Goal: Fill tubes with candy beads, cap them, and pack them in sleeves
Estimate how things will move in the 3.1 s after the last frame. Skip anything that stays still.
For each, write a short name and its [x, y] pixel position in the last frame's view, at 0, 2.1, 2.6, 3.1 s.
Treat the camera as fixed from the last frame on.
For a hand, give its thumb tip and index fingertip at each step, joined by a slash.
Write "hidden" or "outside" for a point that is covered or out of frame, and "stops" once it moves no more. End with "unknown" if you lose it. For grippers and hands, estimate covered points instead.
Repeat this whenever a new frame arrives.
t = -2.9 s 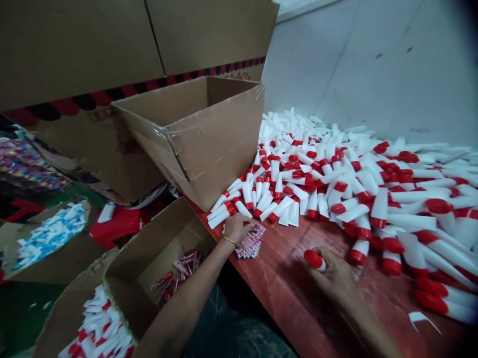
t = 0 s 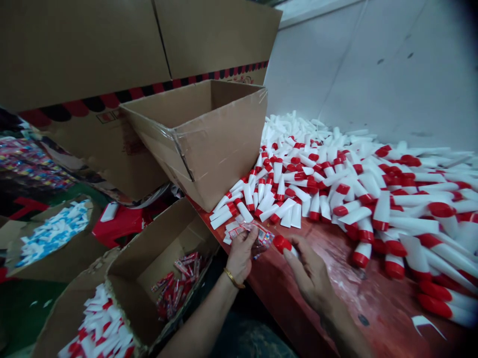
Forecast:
white tube with red cap: [288, 249] [168, 270] hidden hidden
red and blue printed sleeve: [256, 234] [169, 272] hidden hidden
white tube with red cap: hidden [363, 258] [318, 257] [315, 258]
left hand: [259, 227]/[260, 233] [181, 270]/[175, 281] [236, 235]/[235, 238] [265, 228]/[263, 232]
right hand: [287, 250]/[282, 241] [375, 255]/[352, 242] [317, 260]/[316, 253] [311, 259]/[313, 255]

